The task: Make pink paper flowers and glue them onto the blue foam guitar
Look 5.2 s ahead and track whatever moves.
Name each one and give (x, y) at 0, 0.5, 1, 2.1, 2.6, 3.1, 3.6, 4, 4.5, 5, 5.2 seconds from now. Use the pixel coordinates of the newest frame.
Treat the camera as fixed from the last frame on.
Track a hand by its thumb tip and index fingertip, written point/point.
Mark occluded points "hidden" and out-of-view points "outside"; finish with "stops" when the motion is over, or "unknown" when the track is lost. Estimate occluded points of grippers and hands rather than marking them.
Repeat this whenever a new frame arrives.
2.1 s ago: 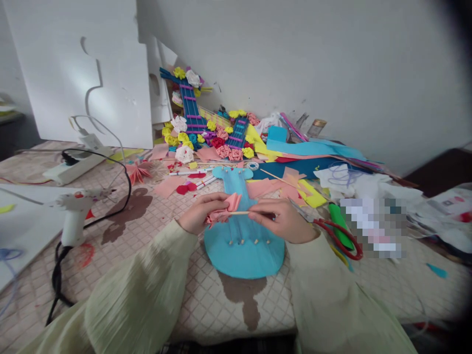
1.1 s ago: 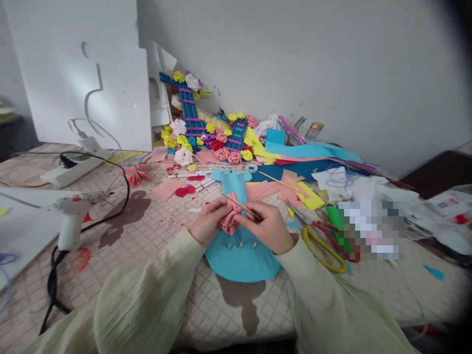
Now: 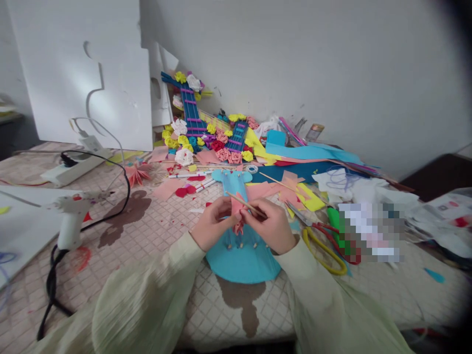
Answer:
pink paper flower: (237, 214) (236, 211) (239, 218) (237, 218) (236, 216) (235, 217) (233, 212) (230, 208) (236, 216) (236, 228) (237, 223)
wooden stick: (243, 203) (242, 201) (241, 204) (233, 213) (244, 207) (243, 210) (252, 207) (269, 189) (275, 188) (269, 195) (281, 193)
left hand: (244, 214)/(241, 205) (244, 214)/(224, 204) (239, 215)/(244, 213) (236, 216)/(236, 213) (237, 211)/(238, 210) (235, 208)/(234, 215) (233, 206)/(235, 210) (231, 203)/(233, 209) (237, 212)/(239, 217) (238, 223)/(241, 225) (240, 216)/(241, 223)
right hand: (245, 211)/(245, 213) (243, 212)/(242, 213) (243, 214)/(243, 217) (241, 216)/(240, 219) (242, 213)/(244, 212) (244, 216)/(242, 219) (248, 212)/(244, 217) (262, 198)/(256, 194) (263, 202)/(261, 198) (256, 207)/(258, 198) (262, 198)/(259, 194)

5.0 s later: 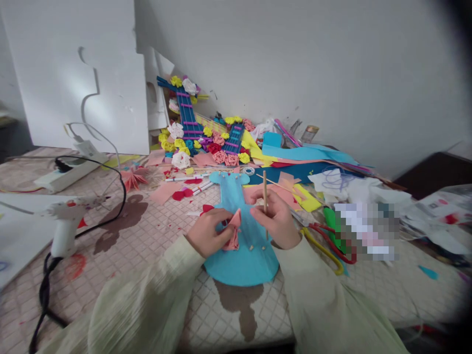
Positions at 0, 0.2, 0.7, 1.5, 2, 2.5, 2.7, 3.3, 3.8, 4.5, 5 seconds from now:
pink paper flower: (233, 231) (233, 225) (232, 220) (235, 218) (237, 228) (235, 229) (236, 229) (233, 224) (236, 225) stops
wooden stick: (265, 197) (276, 195) (293, 182) (255, 208) (255, 211) (258, 215) (258, 220) (259, 218) (258, 214) (253, 218) (255, 218)
left hand: (235, 225)/(238, 228) (236, 219)/(237, 226) (241, 225)/(239, 216) (243, 223)/(242, 213) (241, 217)/(242, 224) (239, 217)/(239, 226) (238, 216)/(241, 218) (233, 212)/(233, 207) (237, 215)/(235, 205) (239, 219)/(244, 210) (238, 220)/(242, 208)
right hand: (252, 210)/(254, 200) (257, 200)/(254, 197) (281, 189)/(280, 184) (246, 221)/(242, 209) (246, 224)/(246, 217) (244, 229)/(249, 226) (243, 227)/(247, 222) (248, 224)/(248, 220) (244, 218)/(242, 214) (240, 220)/(240, 217) (243, 220)/(245, 213)

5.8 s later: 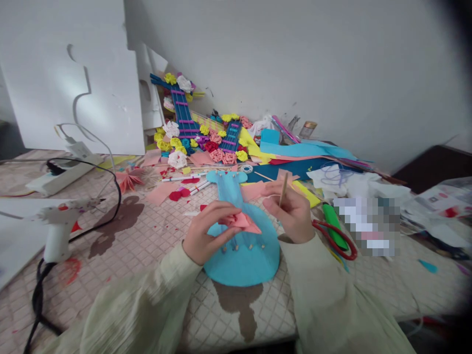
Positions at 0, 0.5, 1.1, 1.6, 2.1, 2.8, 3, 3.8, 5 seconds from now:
wooden stick: (283, 192) (266, 218) (260, 213) (256, 212) (251, 213) (251, 202) stops
left hand: (238, 229)/(243, 213) (240, 235)/(248, 221) (245, 238)/(241, 226) (244, 230)/(236, 226) (239, 222)/(234, 220) (238, 221)/(233, 218) (234, 219)/(229, 222) (231, 214)/(227, 215) (234, 216)/(237, 216)
right hand: (264, 203)/(262, 198) (252, 231)/(248, 222) (251, 228)/(253, 228) (244, 228)/(242, 224) (240, 222)/(239, 218) (239, 216)/(245, 215) (238, 217)/(245, 217) (240, 214)/(241, 205) (238, 217)/(240, 208)

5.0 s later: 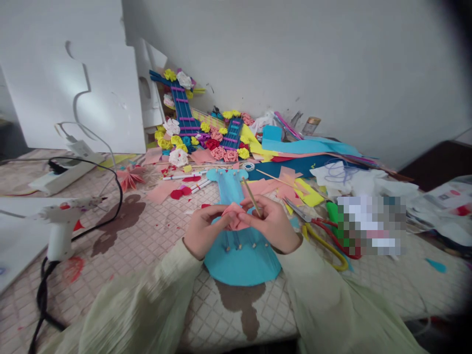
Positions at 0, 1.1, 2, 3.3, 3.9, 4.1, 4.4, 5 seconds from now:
wooden stick: (252, 199) (246, 198) (225, 209) stops
left hand: (236, 215)/(238, 215) (236, 215)/(240, 219) (233, 212)/(239, 212) (235, 212)/(238, 213) (236, 215)/(241, 213) (236, 214)/(240, 217) (236, 214)/(237, 225) (236, 214)/(240, 218)
right hand: (240, 215)/(242, 206) (241, 213)/(242, 205) (242, 212)/(239, 211) (243, 214)/(234, 211) (241, 213)/(240, 213) (240, 213)/(239, 215) (240, 212)/(240, 216) (241, 213)/(239, 208)

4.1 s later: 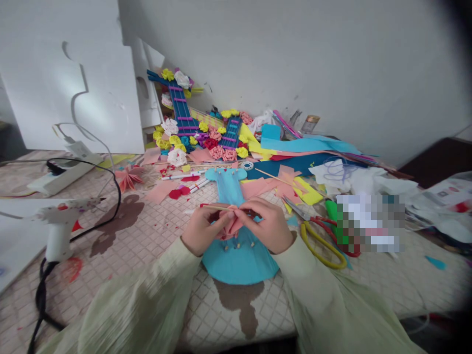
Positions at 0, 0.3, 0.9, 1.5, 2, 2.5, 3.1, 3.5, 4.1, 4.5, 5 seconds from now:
pink paper flower: (232, 222) (230, 224) (229, 223) (228, 218) (224, 222) (230, 213) (230, 215) (231, 212) (231, 214) (228, 213) (224, 219)
wooden stick: (223, 208) (223, 208) (223, 209) (221, 211) (223, 214) (225, 207) (225, 208) (227, 206) (226, 207) (224, 210) (230, 216)
left hand: (234, 213)/(239, 216) (234, 213)/(235, 224) (234, 213)/(238, 217) (231, 212)/(231, 209) (224, 206)/(225, 209) (235, 216)/(233, 211) (231, 210)/(233, 220) (226, 210)/(229, 214) (230, 209)/(231, 216) (227, 207)/(227, 207) (228, 210)/(227, 213)

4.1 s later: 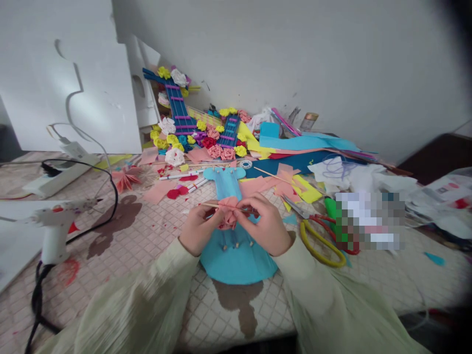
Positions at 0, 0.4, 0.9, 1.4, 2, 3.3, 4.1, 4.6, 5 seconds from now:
pink paper flower: (229, 213) (225, 213) (221, 219) (220, 219) (228, 212) (222, 215) stops
wooden stick: (224, 206) (222, 210) (228, 216) (227, 216) (224, 207) (226, 209) (227, 211) (229, 211) (237, 213)
left hand: (228, 209)/(229, 216) (225, 207)/(225, 206) (226, 209)/(225, 212) (223, 204)/(224, 205) (229, 213)/(226, 208) (226, 210)/(222, 211) (224, 210)/(222, 213) (225, 211)/(222, 214) (174, 238)/(174, 224)
right hand: (239, 211)/(236, 212) (237, 213)/(233, 214) (233, 218)/(229, 218) (235, 218)/(231, 219) (239, 211)/(238, 212) (234, 213)/(227, 213) (234, 214)/(227, 210) (234, 212)/(227, 214) (238, 211)/(233, 214)

